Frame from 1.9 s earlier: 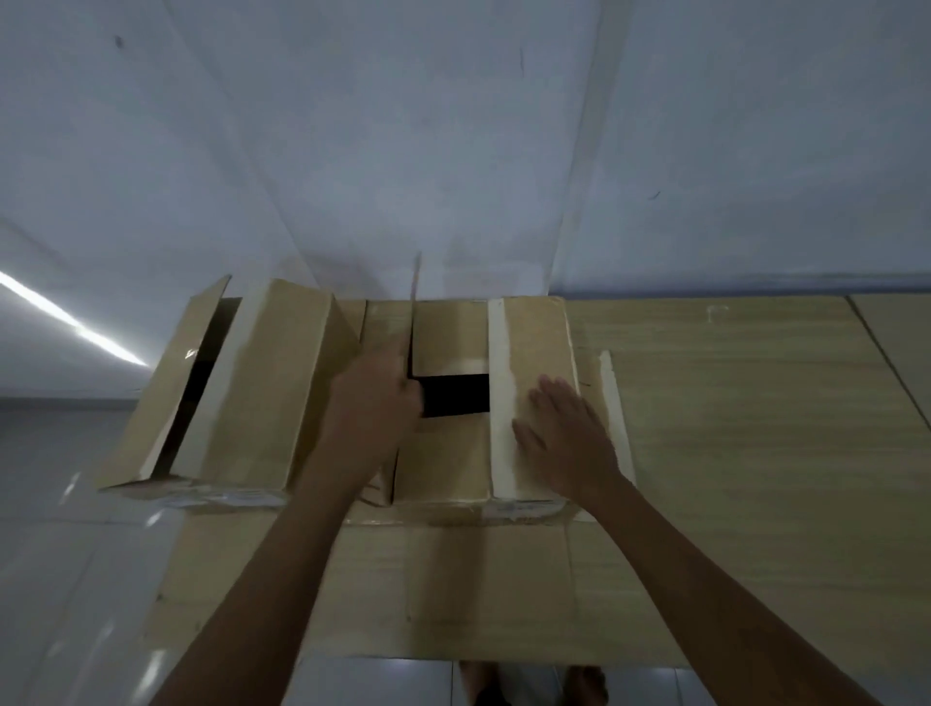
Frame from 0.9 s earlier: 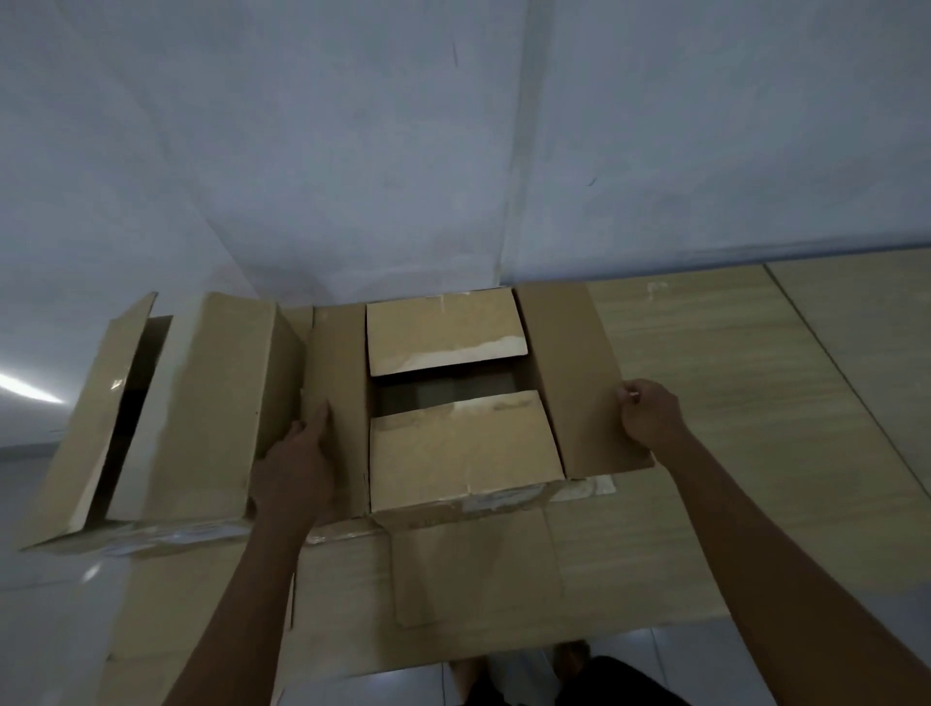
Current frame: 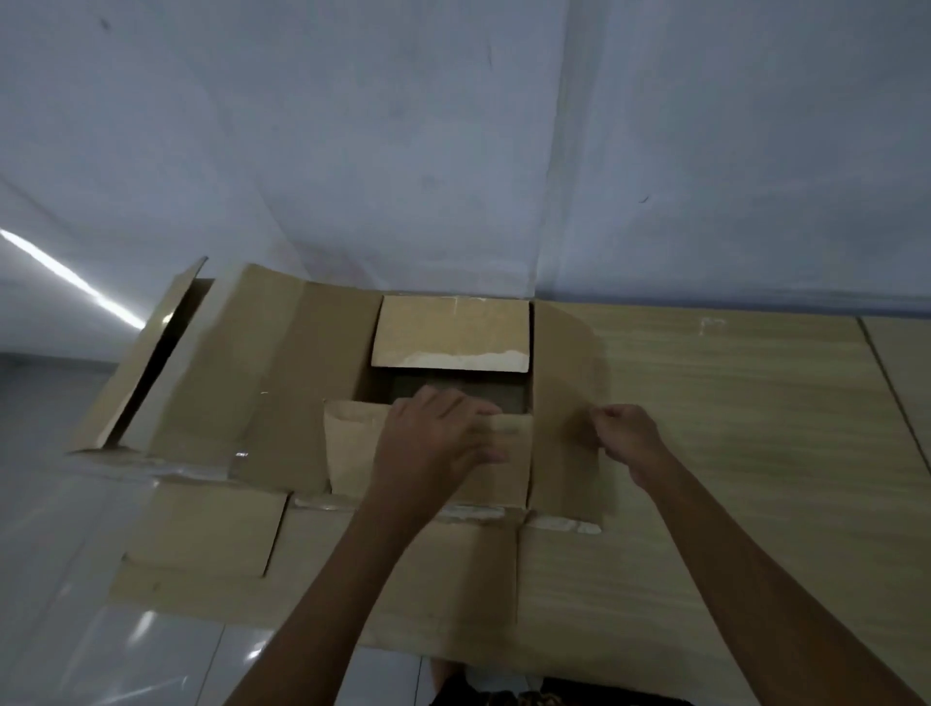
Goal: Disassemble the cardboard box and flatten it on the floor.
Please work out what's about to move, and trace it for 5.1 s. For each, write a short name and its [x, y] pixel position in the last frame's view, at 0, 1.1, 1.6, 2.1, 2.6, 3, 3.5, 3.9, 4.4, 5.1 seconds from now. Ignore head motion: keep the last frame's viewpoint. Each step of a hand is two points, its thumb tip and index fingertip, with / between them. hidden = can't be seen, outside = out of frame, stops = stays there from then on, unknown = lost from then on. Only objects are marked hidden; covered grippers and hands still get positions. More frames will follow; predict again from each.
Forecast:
brown cardboard box marked 112: [444, 405] [450, 421] [453, 417] [444, 416] [452, 407] [471, 408] [471, 437] [504, 467] [540, 423] [633, 469]
left hand: [505, 453]/[490, 414] [437, 504]/[433, 492] [394, 488]/[321, 463] [318, 460]/[332, 491] [277, 423]/[297, 428] [286, 437]/[304, 437] [341, 473]/[355, 450] [461, 573]/[468, 511] [514, 454]/[503, 404] [592, 440]/[539, 406]
right hand: [587, 409]/[583, 429] [471, 251]/[475, 253] [502, 254]/[520, 212] [512, 269]/[514, 255] [593, 287]/[567, 271] [622, 322]/[674, 332] [568, 397]/[510, 398] [494, 370]/[522, 375] [636, 367]/[608, 371] [734, 510]/[751, 497]

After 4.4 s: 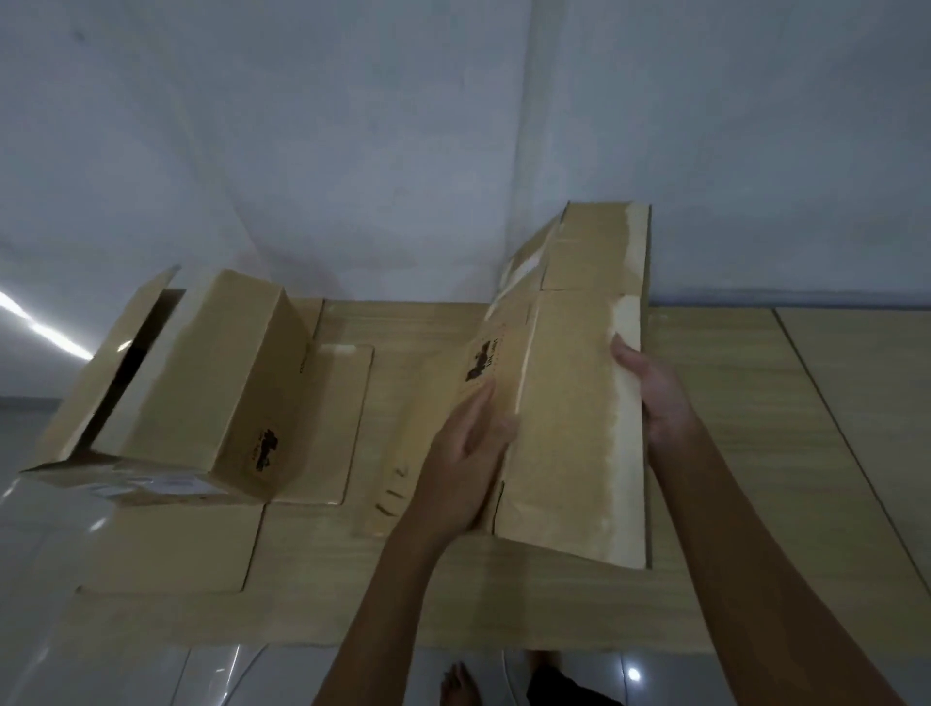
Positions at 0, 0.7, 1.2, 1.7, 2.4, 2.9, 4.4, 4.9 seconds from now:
brown cardboard box marked 112: [531, 393] [605, 451] [602, 452] [752, 472] outside outside outside outside
left hand: [513, 416]/[497, 378] [568, 427]/[518, 399] [517, 392]/[492, 385] [629, 401]/[633, 393] outside outside outside outside
right hand: [610, 340]/[586, 347] [696, 480]/[709, 469] [711, 464]/[707, 456] [923, 537]/[905, 522] outside outside outside outside

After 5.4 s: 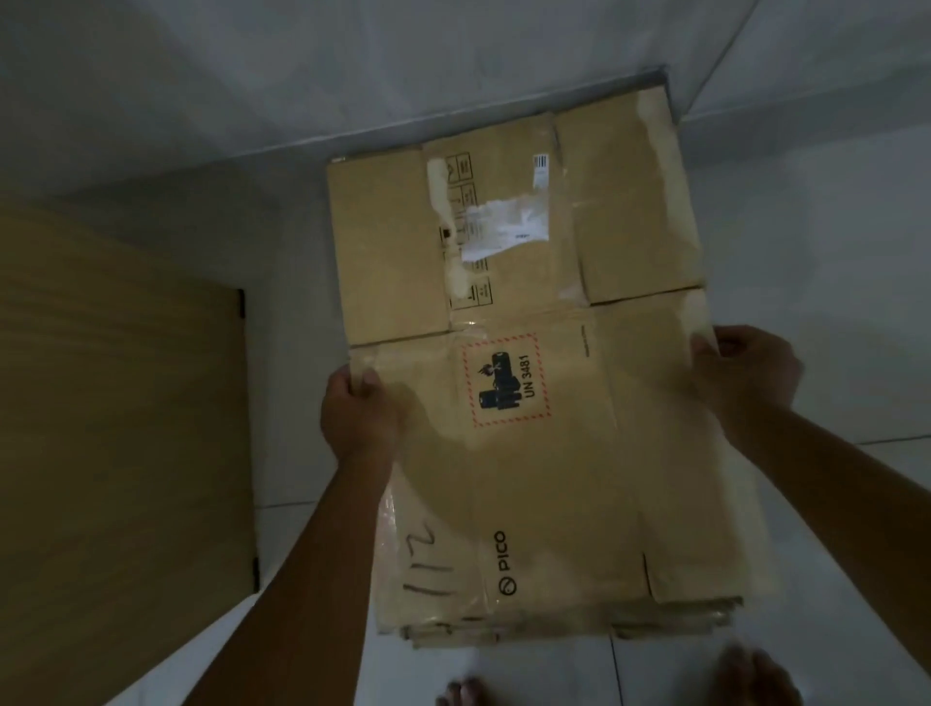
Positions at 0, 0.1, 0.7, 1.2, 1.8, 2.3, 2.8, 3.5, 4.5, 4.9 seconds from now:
left hand: [368, 370]/[370, 382] [399, 369]/[362, 369] unknown

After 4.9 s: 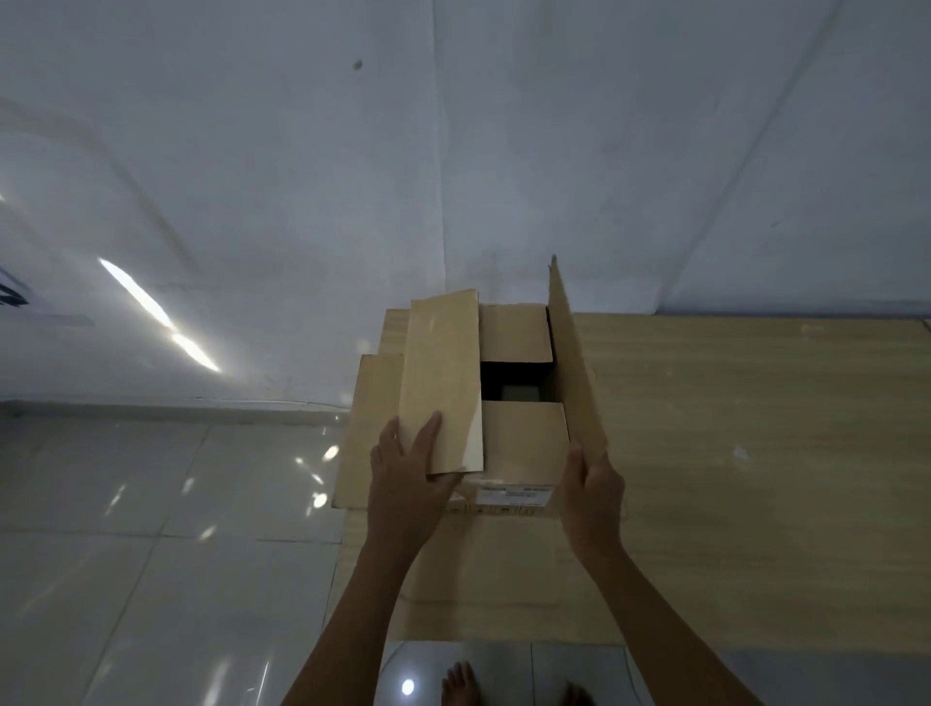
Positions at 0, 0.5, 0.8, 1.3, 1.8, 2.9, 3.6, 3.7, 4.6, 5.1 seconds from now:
brown cardboard box with two white shipping labels: [495, 408] [481, 407] [480, 406] [472, 402] [484, 415] [482, 410] [473, 415] [477, 412] [459, 408] [460, 407]
left hand: [458, 469]/[430, 413] [376, 438]/[374, 457] [355, 408]/[310, 377] [524, 426]/[507, 393] [555, 460]/[515, 464] [467, 451]/[359, 460] [368, 472]/[342, 511] [337, 475]/[323, 502] [307, 434]/[297, 420] [352, 408]/[298, 416]
right hand: [580, 443]/[568, 464] [584, 450]/[580, 457] [582, 445]/[598, 476] [579, 450]/[592, 427] [576, 374]/[584, 378] [523, 269]/[541, 239] [510, 261]/[499, 248] [513, 262]/[502, 253] [564, 336]/[551, 334] [583, 377]/[539, 343]

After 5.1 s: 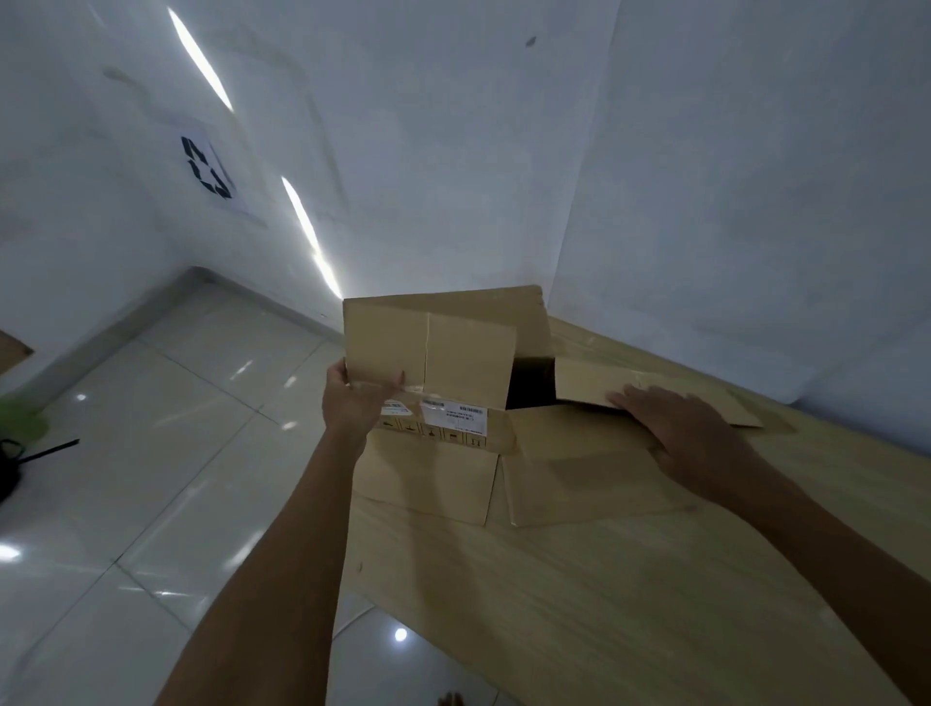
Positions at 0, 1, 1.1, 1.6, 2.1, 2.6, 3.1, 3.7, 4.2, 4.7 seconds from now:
brown cardboard box with two white shipping labels: [512, 415] [574, 489] [578, 468] [567, 469] [564, 502] [563, 517] [567, 521] outside hidden hidden
left hand: [403, 374]/[359, 362] [485, 323]/[455, 321] [479, 324]/[451, 334] [442, 423]/[404, 426] [494, 505]/[434, 475] [492, 499]/[426, 503] [473, 471]/[449, 454] outside unknown
right hand: [648, 441]/[611, 385] [688, 395]/[722, 387] [702, 414]/[760, 404] [683, 523]/[727, 547] [689, 528]/[722, 511] [662, 535]/[722, 489] [677, 548]/[719, 541] outside unknown

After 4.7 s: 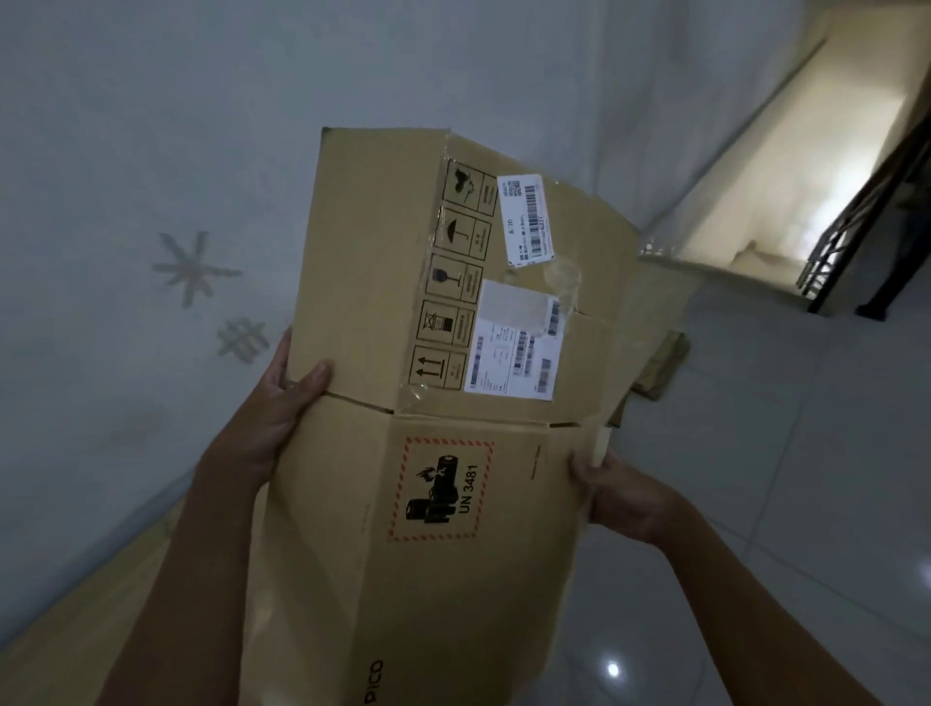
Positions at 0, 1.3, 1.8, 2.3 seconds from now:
brown cardboard box with two white shipping labels: [444, 437] [691, 141] [670, 161] [656, 250]
left hand: [341, 358]/[320, 320] [630, 157]/[620, 159] [629, 167]/[625, 172] [622, 261]/[621, 265]
right hand: [562, 465]/[551, 440] [740, 105]/[740, 107] [686, 131]/[684, 138] [660, 227]/[661, 230]

